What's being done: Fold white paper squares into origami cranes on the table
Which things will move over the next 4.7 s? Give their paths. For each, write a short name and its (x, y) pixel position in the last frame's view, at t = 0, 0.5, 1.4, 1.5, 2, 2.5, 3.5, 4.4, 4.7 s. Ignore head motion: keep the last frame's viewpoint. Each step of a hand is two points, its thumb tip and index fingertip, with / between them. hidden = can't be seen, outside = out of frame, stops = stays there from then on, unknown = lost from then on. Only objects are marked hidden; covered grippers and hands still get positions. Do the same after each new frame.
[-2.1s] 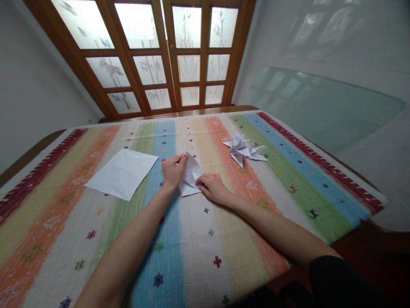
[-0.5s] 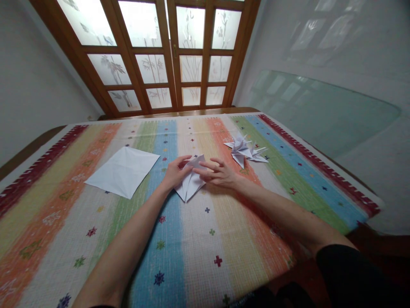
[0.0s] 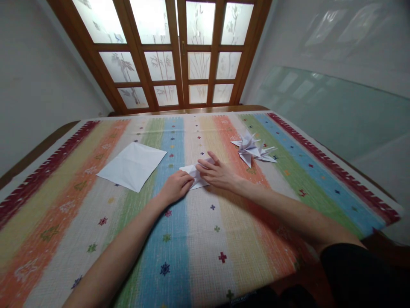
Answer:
partly folded white origami paper: (197, 175) (192, 175) (195, 171) (194, 170) (195, 172) (199, 183) (205, 201) (199, 202) (199, 204)
left hand: (193, 182)/(195, 184) (190, 180)/(193, 183) (192, 184)/(197, 182) (193, 184)/(197, 182) (193, 185)/(195, 179) (196, 162)/(197, 165) (199, 163)/(198, 170) (196, 160)/(195, 165) (194, 159)/(194, 163)
right hand: (205, 176)/(196, 183) (195, 175)/(184, 179) (197, 171)/(199, 156) (196, 170)/(196, 158) (200, 169)/(194, 164) (201, 174)/(193, 167) (198, 163)/(200, 164) (194, 167)/(198, 169) (195, 170)/(197, 170)

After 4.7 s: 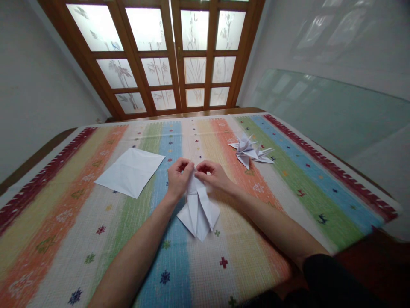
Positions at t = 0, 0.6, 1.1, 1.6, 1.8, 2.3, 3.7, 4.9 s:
partly folded white origami paper: (199, 208) (195, 196) (193, 194) (195, 191) (196, 186) (198, 186) (200, 182) (206, 174)
left hand: (193, 163)/(192, 167) (196, 166)/(195, 167) (193, 163)/(196, 165) (196, 168)/(194, 160) (193, 170)/(196, 168) (194, 175)/(196, 171) (200, 194)/(197, 177) (201, 192)/(197, 173)
right hand: (193, 174)/(195, 174) (194, 177)/(196, 177) (193, 176)/(196, 178) (198, 174)/(200, 177) (200, 171)/(201, 172) (204, 173)/(201, 174) (208, 178)/(206, 170) (221, 167)/(218, 162)

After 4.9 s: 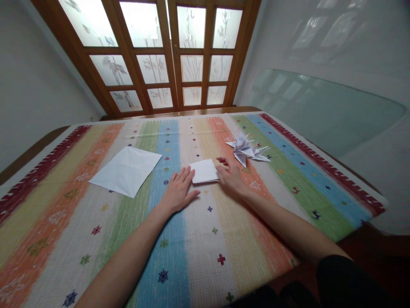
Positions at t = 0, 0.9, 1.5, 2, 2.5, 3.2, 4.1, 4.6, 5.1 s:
left hand: (198, 190)/(195, 172) (205, 188)/(202, 163) (198, 175)/(198, 163) (204, 185)/(197, 161) (203, 179)/(193, 158) (205, 173)/(194, 158) (202, 174)/(202, 174) (199, 169)/(200, 148) (195, 167)/(199, 165)
right hand: (219, 166)/(215, 161) (213, 169)/(216, 168) (218, 170)/(214, 167) (203, 179)/(197, 175) (212, 185)/(198, 173) (208, 176)/(211, 181) (208, 176)/(210, 181) (208, 178)/(210, 178) (213, 174)/(211, 174)

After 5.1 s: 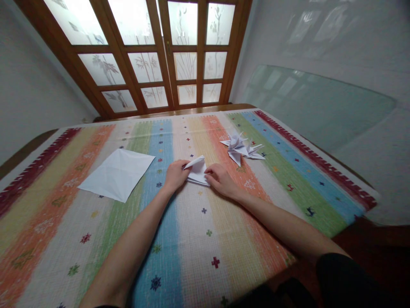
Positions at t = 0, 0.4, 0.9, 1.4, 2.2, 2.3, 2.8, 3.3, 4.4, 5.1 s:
partly folded white origami paper: (197, 171) (196, 179) (198, 175) (192, 174) (189, 165) (190, 167) (190, 168) (190, 164) stops
left hand: (189, 168)/(193, 165) (193, 172)/(196, 167) (189, 184)/(190, 186) (184, 181)/(184, 180) (184, 183)/(184, 183) (185, 184)/(187, 179) (185, 184)/(190, 175) (184, 185)/(193, 176) (197, 171)/(197, 168) (196, 170)/(195, 172)
right hand: (207, 175)/(205, 174) (210, 178)/(199, 179) (201, 186)/(192, 194) (196, 184)/(190, 192) (189, 179)/(180, 181) (192, 177)/(187, 170) (189, 166)/(192, 154) (188, 165)/(189, 156) (193, 180)/(190, 157) (196, 168)/(193, 161)

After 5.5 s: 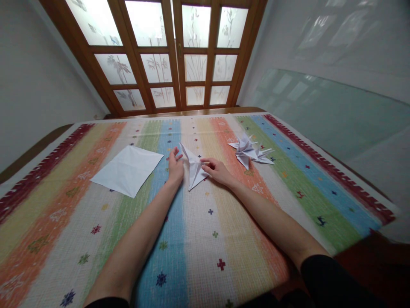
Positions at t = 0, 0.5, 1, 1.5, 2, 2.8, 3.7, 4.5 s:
partly folded white origami paper: (194, 169) (200, 170) (201, 172) (205, 177) (202, 182) (200, 183) stops
left hand: (182, 159)/(179, 147) (199, 161)/(199, 158) (196, 163)/(197, 162) (198, 166)/(199, 167) (203, 171)/(208, 169) (204, 170)/(200, 163) (203, 171)/(203, 168) (204, 162)/(203, 166)
right hand: (202, 167)/(199, 162) (203, 167)/(201, 160) (202, 171)/(201, 162) (204, 175)/(201, 166) (201, 179)/(196, 164) (201, 171)/(198, 162) (200, 167)/(199, 166) (198, 167)/(202, 171)

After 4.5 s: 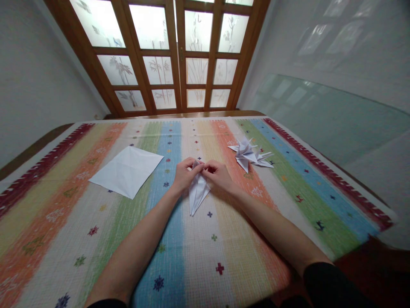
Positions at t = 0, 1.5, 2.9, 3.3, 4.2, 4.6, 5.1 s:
partly folded white origami paper: (199, 187) (199, 188) (199, 193) (199, 192) (190, 185) (188, 185) (198, 179)
left hand: (204, 165)/(203, 169) (204, 165)/(202, 166) (199, 177)/(197, 183) (196, 193)/(200, 177) (190, 217)/(193, 202) (196, 231)/(197, 199) (201, 210)/(196, 185)
right hand: (198, 170)/(201, 173) (202, 166)/(203, 169) (201, 183)/(197, 186) (205, 188)/(198, 183) (195, 183)/(197, 182) (194, 185)/(191, 182) (205, 182)/(199, 173)

